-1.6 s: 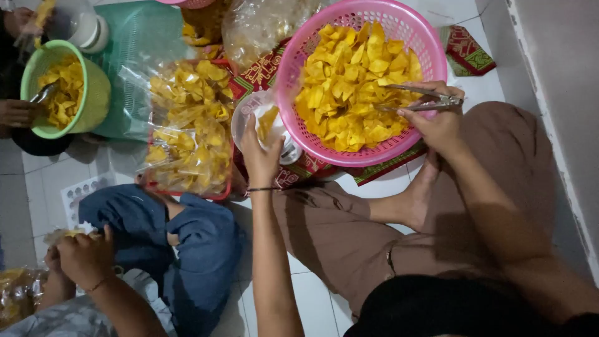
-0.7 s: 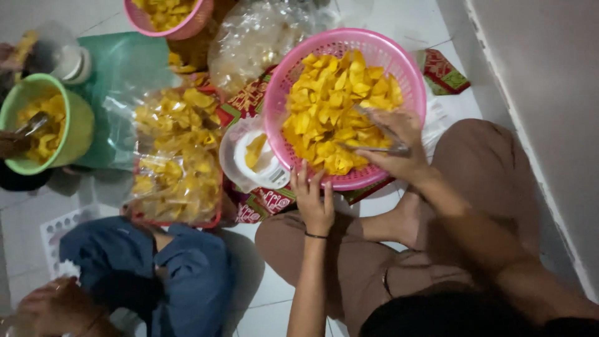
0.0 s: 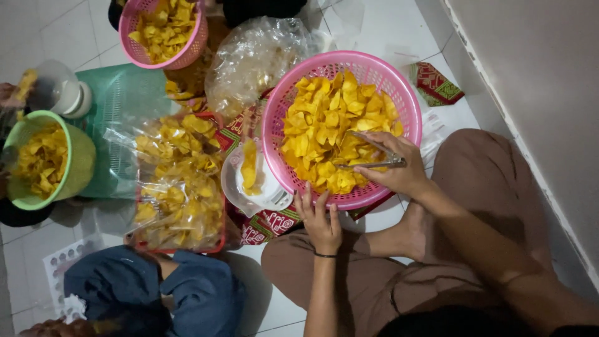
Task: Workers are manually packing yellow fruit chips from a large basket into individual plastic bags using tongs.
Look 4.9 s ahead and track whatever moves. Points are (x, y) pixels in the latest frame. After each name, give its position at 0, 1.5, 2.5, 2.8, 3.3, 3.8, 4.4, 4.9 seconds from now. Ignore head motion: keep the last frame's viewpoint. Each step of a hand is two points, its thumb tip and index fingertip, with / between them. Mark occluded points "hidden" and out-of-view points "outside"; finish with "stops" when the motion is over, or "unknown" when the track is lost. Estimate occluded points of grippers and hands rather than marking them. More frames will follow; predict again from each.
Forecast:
metal tongs: (374, 154) (385, 143) (384, 143) (385, 138) (377, 135) (391, 120) (365, 147) (362, 171)
small clear bag of chips: (249, 163) (249, 163) (249, 163) (249, 163) (247, 152) (222, 147) (262, 218) (293, 238)
left hand: (334, 205)/(330, 192) (330, 202)/(324, 191) (333, 206)/(329, 192) (310, 199)/(299, 188) (266, 163)/(237, 152) (243, 155)/(229, 154) (263, 208)/(245, 192) (313, 227)/(294, 214)
right hand: (355, 168)/(369, 138) (363, 157)/(374, 124) (365, 155)/(379, 129) (365, 151)/(380, 123) (360, 149)/(377, 124) (368, 132)/(381, 107) (353, 157)/(360, 130) (351, 186)/(354, 158)

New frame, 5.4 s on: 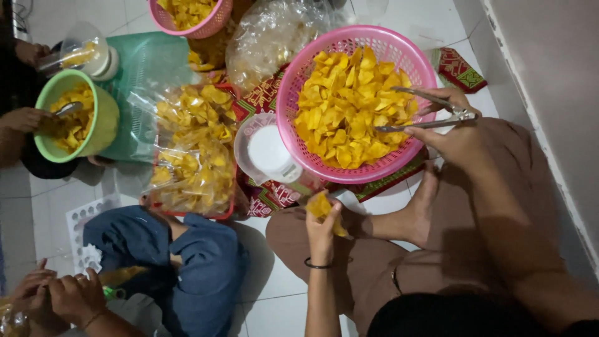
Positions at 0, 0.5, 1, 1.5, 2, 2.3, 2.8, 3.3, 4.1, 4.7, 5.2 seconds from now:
metal tongs: (431, 110) (365, 120) (391, 114) (433, 101) (429, 107) (462, 105) (415, 149) (436, 102) (409, 104) stops
small clear bag of chips: (320, 206) (322, 208) (320, 209) (323, 209) (326, 202) (325, 199) (333, 193) (308, 188) (244, 166) (272, 126) (264, 129)
left hand: (340, 203)/(325, 193) (344, 207)/(327, 197) (340, 210)/(322, 200) (343, 209)/(326, 198) (348, 205)/(316, 189) (340, 201)/(309, 187) (345, 193)/(317, 177) (330, 193)/(307, 184) (275, 162)/(252, 153) (277, 137)/(261, 117) (294, 147)/(265, 133)
right hand: (406, 131)/(429, 94) (355, 137)/(355, 101) (371, 124)/(381, 107) (416, 118)/(430, 87) (407, 115)/(417, 100) (446, 110)/(457, 97) (396, 162)/(403, 142) (418, 111)/(434, 89) (390, 114)/(405, 94) stops

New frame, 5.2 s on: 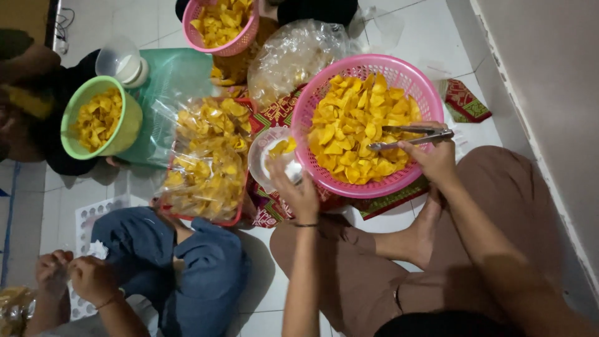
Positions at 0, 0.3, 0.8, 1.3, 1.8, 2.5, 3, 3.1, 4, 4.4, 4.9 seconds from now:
metal tongs: (412, 137) (412, 139) (414, 139) (417, 134) (428, 128) (402, 142) (411, 138) (418, 136) (401, 157) (432, 148) (434, 131)
small clear bag of chips: (283, 148) (283, 148) (283, 148) (283, 148) (277, 152) (242, 147) (274, 181) (288, 194) (350, 213) (326, 214) (322, 202)
left hand: (304, 169)/(279, 153) (336, 187)/(323, 170) (337, 188)/(327, 175) (335, 191)/(317, 171) (293, 172)/(264, 157) (270, 152)/(246, 153) (282, 177)/(269, 168) (292, 192)/(280, 180) (353, 228)/(348, 199) (337, 225)/(315, 207) (337, 218)/(310, 206)
right hand: (399, 145)/(414, 127) (399, 145)/(415, 127) (398, 145)/(415, 129) (398, 140)/(416, 128) (411, 137)/(431, 124) (387, 157)/(398, 127) (393, 154)/(405, 123) (397, 151)/(412, 122) (390, 172)/(400, 139) (411, 154)/(422, 143) (412, 144)/(430, 120)

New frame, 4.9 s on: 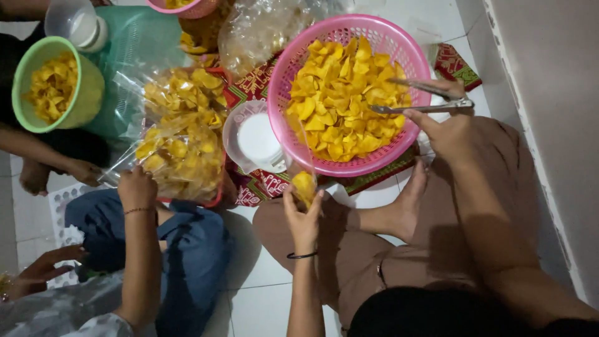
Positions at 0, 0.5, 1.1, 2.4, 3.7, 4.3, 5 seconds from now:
metal tongs: (426, 99) (378, 109) (425, 96) (401, 122) (416, 89) (407, 92) (407, 91)
small clear bag of chips: (302, 183) (307, 185) (313, 181) (311, 185) (270, 139) (260, 139) (265, 147)
left hand: (324, 194)/(295, 182) (326, 194)/(299, 184) (326, 190)/(303, 177) (326, 194)/(302, 180) (276, 150)/(257, 138) (246, 142)/(253, 117) (304, 173)/(288, 158)
right hand: (402, 114)/(423, 87) (357, 124)/(369, 93) (407, 101)/(425, 84) (387, 141)/(392, 111) (402, 99)/(416, 80) (393, 103)/(408, 84) (392, 100)/(406, 80)

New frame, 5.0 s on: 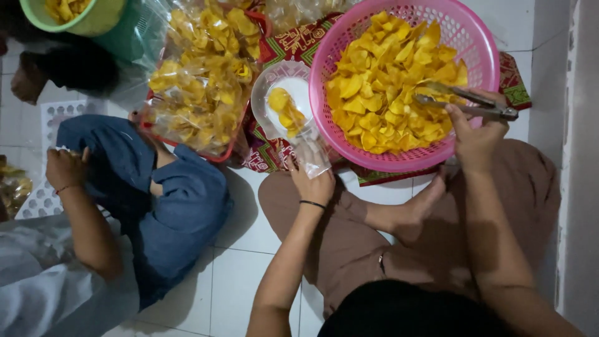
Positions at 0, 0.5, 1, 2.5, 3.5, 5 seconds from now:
metal tongs: (468, 102) (465, 105) (466, 104) (461, 97) (459, 97) (368, 182)
small clear bag of chips: (291, 120) (291, 122) (291, 120) (291, 115) (163, 77) hidden
left hand: (324, 158)/(312, 138) (322, 157)/(313, 140) (325, 159)/(313, 140) (325, 161)/(310, 150) (116, 63)/(121, 64) (347, 218)/(301, 158)
right hand: (447, 107)/(473, 89) (446, 111)/(471, 92) (446, 110)/(472, 93) (445, 103)/(467, 88) (443, 103)/(466, 87) (376, 205)/(375, 154)

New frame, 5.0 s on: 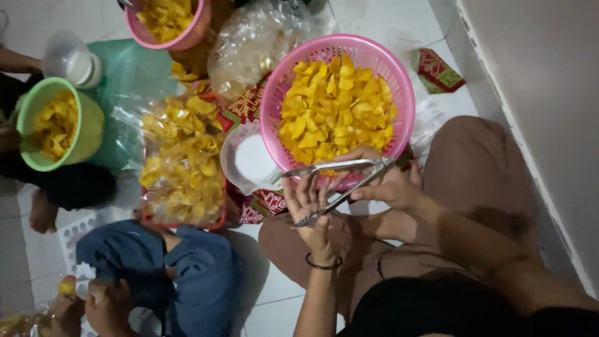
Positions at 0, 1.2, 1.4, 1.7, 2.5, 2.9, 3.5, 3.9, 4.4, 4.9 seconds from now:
metal tongs: (339, 183) (439, 105) (435, 115) (440, 116) (520, 72) (567, 101) outside (522, 106) (447, 133) (437, 148)
empty clear plastic bag: hidden hidden hidden (446, 98) (475, 114) (517, 125) (524, 78) (449, 88) (357, 89) (345, 109)
left hand: (329, 219)/(282, 179) (368, 176)/(354, 150) (369, 178)/(354, 153) (365, 179)/(356, 154) (484, 155)/(483, 120) (490, 111)/(485, 99) (473, 95)/(481, 64) (440, 112)/(442, 104) (392, 142)/(400, 116) (351, 131)/(356, 127)
right hand: (351, 201)/(338, 158) (448, 77)/(439, 83) (436, 90)/(428, 105) (431, 110)/(431, 111) (503, 86)/(497, 84) (535, 116)/(534, 123) (581, 95)/(572, 98) (473, 125)/(470, 119) (418, 149)/(419, 149) (434, 172)/(427, 140)

